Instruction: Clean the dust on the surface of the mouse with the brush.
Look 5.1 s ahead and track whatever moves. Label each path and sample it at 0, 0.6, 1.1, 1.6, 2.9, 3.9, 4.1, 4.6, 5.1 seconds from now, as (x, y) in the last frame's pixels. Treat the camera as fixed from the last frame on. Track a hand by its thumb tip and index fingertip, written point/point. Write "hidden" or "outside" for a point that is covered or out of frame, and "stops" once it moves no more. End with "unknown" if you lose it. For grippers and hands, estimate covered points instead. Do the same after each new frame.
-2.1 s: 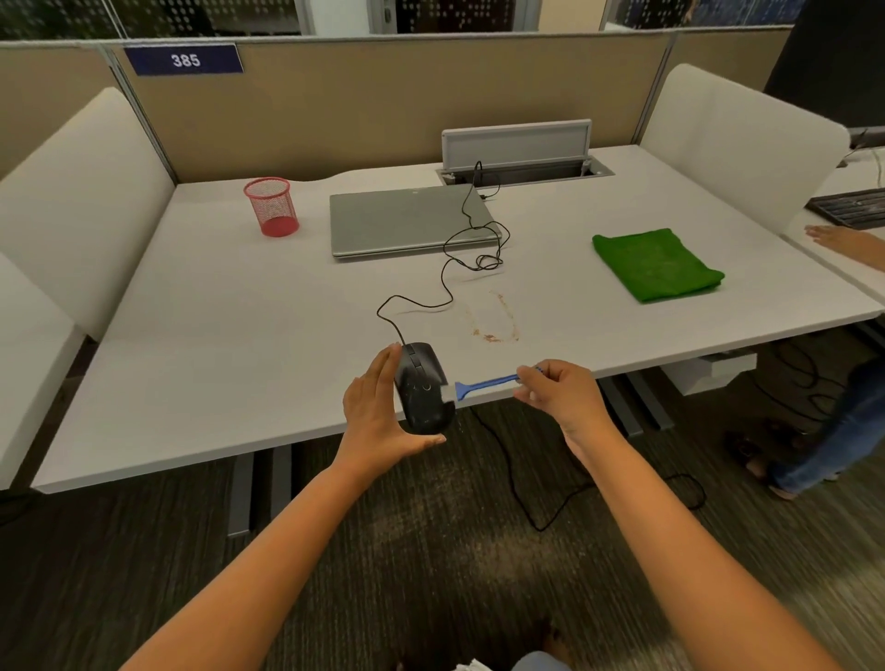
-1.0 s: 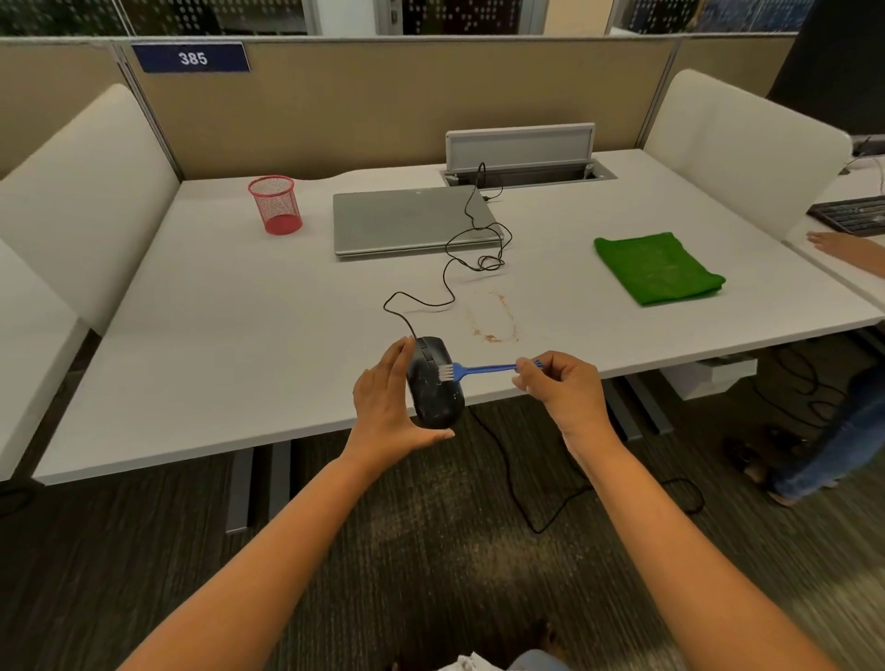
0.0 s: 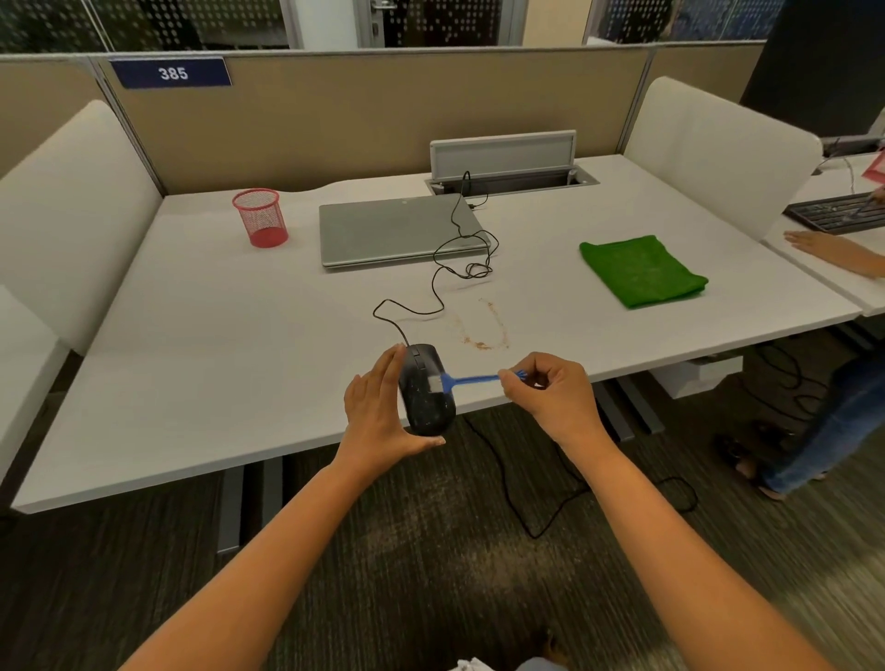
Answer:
small blue brush: (476, 379) (461, 388) (456, 370) (464, 355) (491, 388) (483, 400) (494, 388) (483, 400) (485, 400)
right hand: (496, 371)/(506, 385) (481, 380)/(488, 394) (477, 361)/(483, 376) (482, 345)/(488, 361) (523, 389)/(521, 396) (512, 393)/(513, 412) (524, 382)/(523, 402) (509, 394)/(517, 410) (509, 395)/(517, 409)

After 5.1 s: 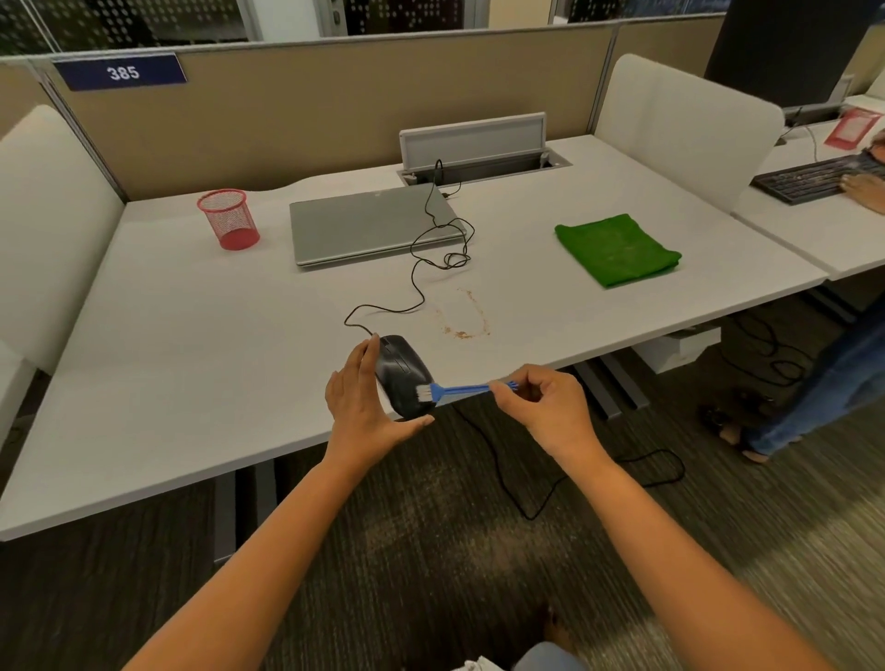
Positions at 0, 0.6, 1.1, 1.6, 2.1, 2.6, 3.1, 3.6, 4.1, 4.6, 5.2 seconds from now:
black wired mouse: (404, 378) (413, 375) (416, 371) (420, 375) (423, 381) (429, 387) (432, 386) (427, 388) (421, 362) (420, 368) (422, 376)
small blue brush: (465, 389) (475, 390) (473, 396) (502, 368) (472, 355) (481, 348) (479, 360) (472, 361) (470, 364) (476, 362) (462, 343)
left hand: (435, 417)/(376, 332) (442, 416)/(388, 327) (447, 413)/(388, 327) (447, 421)/(397, 330) (447, 430)/(402, 336) (450, 439)/(411, 342) (452, 440)/(416, 341) (444, 440)/(412, 344) (442, 411)/(401, 318) (439, 418)/(404, 324) (433, 429)/(410, 334)
right hand: (488, 382)/(497, 396) (503, 380)/(512, 394) (500, 385)/(509, 397) (524, 358)/(531, 372) (500, 346)/(496, 340) (507, 352)/(505, 342) (508, 354)/(511, 367) (496, 351)/(505, 360) (495, 365)/(501, 373) (501, 362)/(508, 371) (486, 345)/(493, 353)

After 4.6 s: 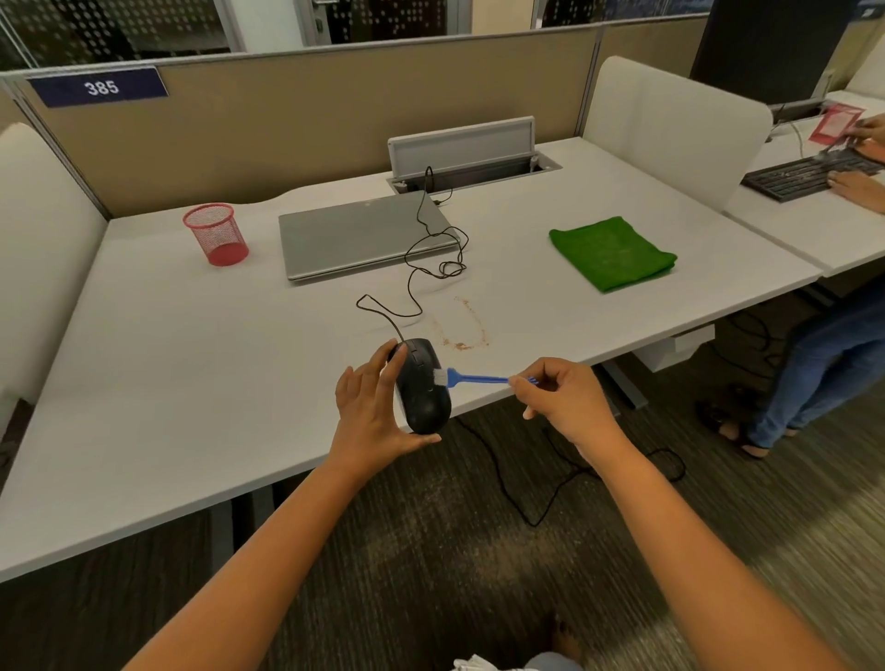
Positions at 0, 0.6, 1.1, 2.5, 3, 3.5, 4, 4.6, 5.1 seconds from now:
black wired mouse: (422, 386) (423, 394) (432, 399) (427, 381) (432, 380) (440, 396) (419, 369) stops
small blue brush: (480, 379) (465, 360) (466, 363) (494, 368) (486, 379) (507, 375) (495, 408) (490, 400) (502, 395)
left hand: (443, 437)/(403, 342) (437, 449)/(409, 351) (442, 452)/(420, 356) (450, 432)/(408, 332) (456, 430)/(413, 331) (458, 450)/(424, 348) (449, 414)/(384, 324) stops
right hand: (506, 378)/(513, 388) (490, 361)/(497, 370) (481, 364)/(492, 375) (516, 361)/(530, 372) (513, 375)/(525, 388) (532, 373)/(540, 378) (522, 405)/(524, 408) (510, 397)/(525, 405) (521, 389)/(541, 404)

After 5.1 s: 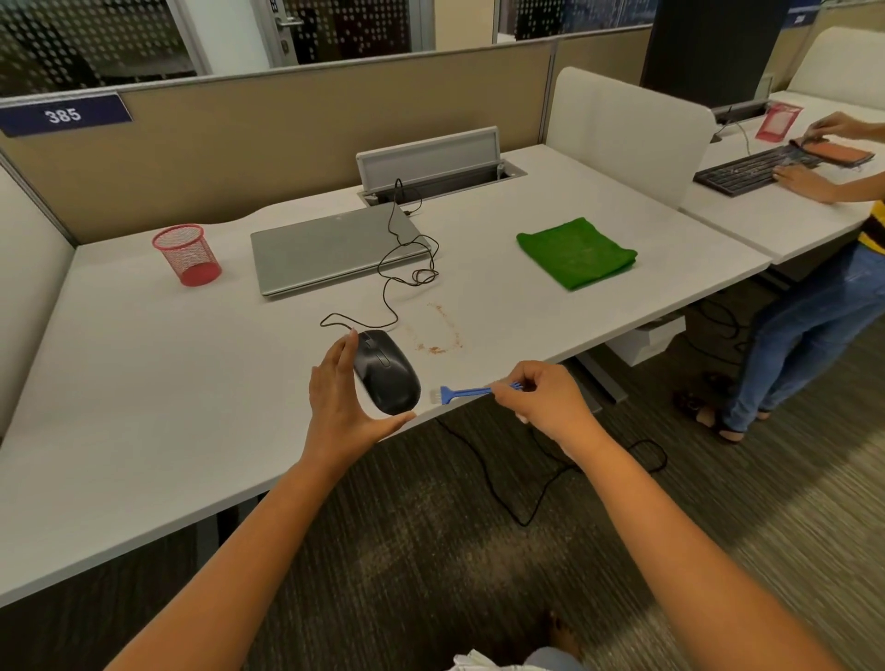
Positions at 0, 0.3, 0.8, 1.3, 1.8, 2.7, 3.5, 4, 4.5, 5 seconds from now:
black wired mouse: (386, 371) (386, 372) (388, 375) (395, 375) (408, 389) (404, 380) (404, 370) (398, 369) (396, 365) (395, 339)
small blue brush: (470, 392) (444, 392) (441, 386) (427, 389) (442, 341) (463, 369) (454, 372) (448, 402) (484, 383) (485, 328)
left hand: (416, 414)/(355, 327) (417, 413)/(354, 330) (417, 413)/(359, 329) (426, 418)/(370, 332) (430, 440)/(391, 348) (430, 428)/(388, 342) (427, 418)/(385, 332) (426, 414)/(376, 328) (427, 409)/(369, 328) (429, 377)/(365, 305)
right hand: (488, 385)/(506, 397) (468, 383)/(484, 392) (460, 381)/(476, 389) (445, 381)/(456, 382) (455, 332)/(470, 340) (488, 371)/(493, 375) (476, 370)/(504, 379) (469, 394)/(489, 400) (503, 376)/(521, 386) (507, 329)/(508, 338)

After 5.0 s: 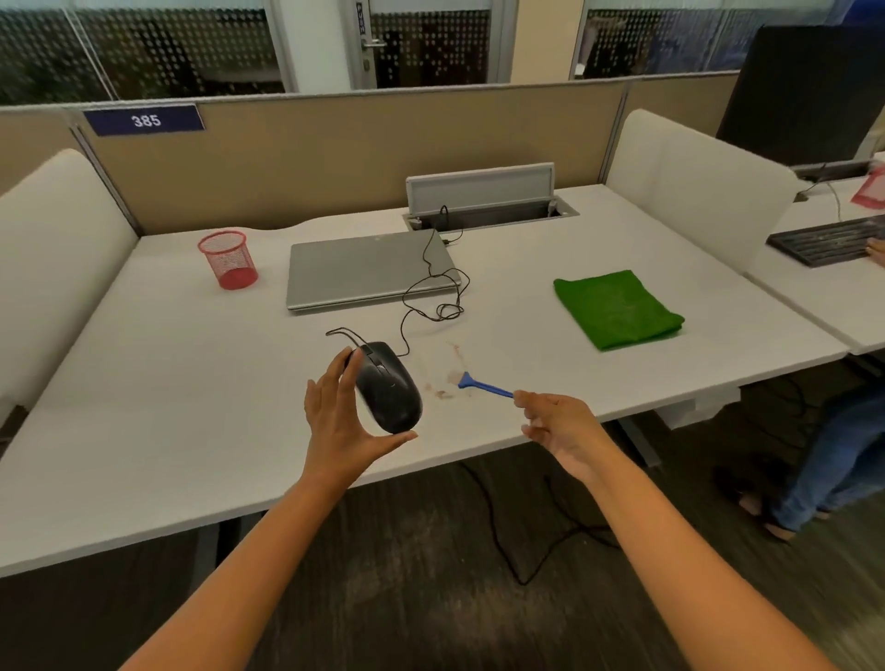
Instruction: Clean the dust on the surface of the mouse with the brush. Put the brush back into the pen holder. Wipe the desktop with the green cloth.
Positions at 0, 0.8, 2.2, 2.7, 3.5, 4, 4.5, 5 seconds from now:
black wired mouse: (387, 387) (335, 346) (318, 356) stops
small blue brush: (488, 387) (449, 323) (375, 307) (305, 278) (240, 252) (231, 259) stops
left hand: (418, 433)/(362, 348) (357, 381)/(311, 316) (323, 387)/(309, 330) (246, 361)/(228, 340) (262, 378)/(223, 346) (239, 306)/(222, 282) (314, 281)/(292, 244) (418, 292)/(396, 257)
right hand: (512, 392)/(512, 401) (465, 322)/(463, 333) (382, 299)/(380, 304) (308, 268)/(309, 274) (231, 222)/(233, 246) (251, 288)/(264, 248) (351, 278)/(357, 237) (462, 282)/(470, 242)

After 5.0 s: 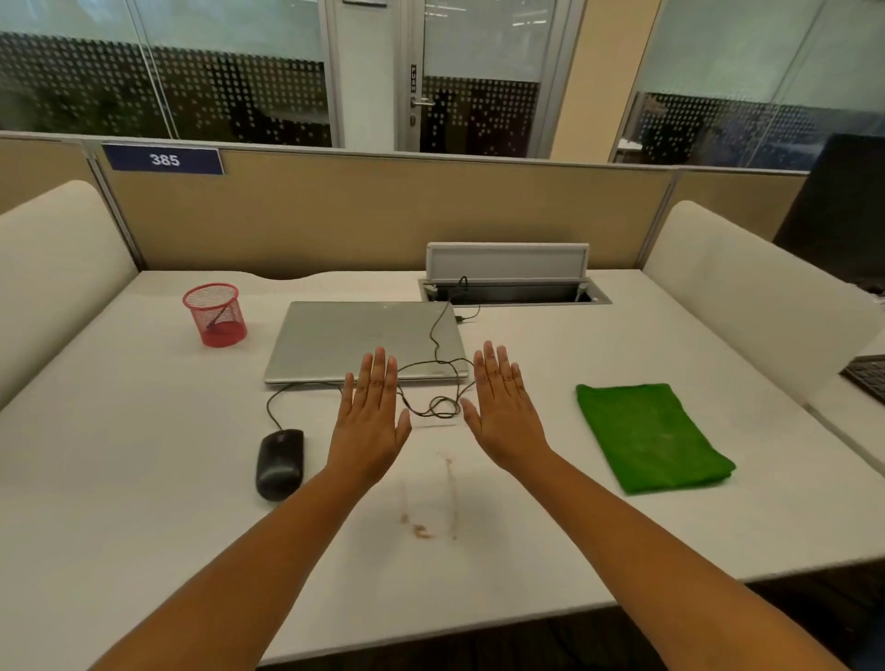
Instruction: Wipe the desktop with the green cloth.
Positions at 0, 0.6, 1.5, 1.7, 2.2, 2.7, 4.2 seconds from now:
green cloth: (651, 434) (651, 434) (586, 463) (532, 472) (430, 506) (435, 487) (680, 464)
left hand: (406, 406)/(387, 358) (459, 467)/(438, 420) (350, 504)/(340, 459) (341, 507)/(333, 462) (326, 507)/(318, 463) (330, 508)/(324, 464) (421, 490)/(408, 451)
right hand: (463, 397)/(480, 350) (577, 457)/(597, 422) (559, 464)/(560, 431) (494, 476)/(494, 439) (362, 508)/(382, 474) (366, 508)/(362, 474) (630, 471)/(626, 439)

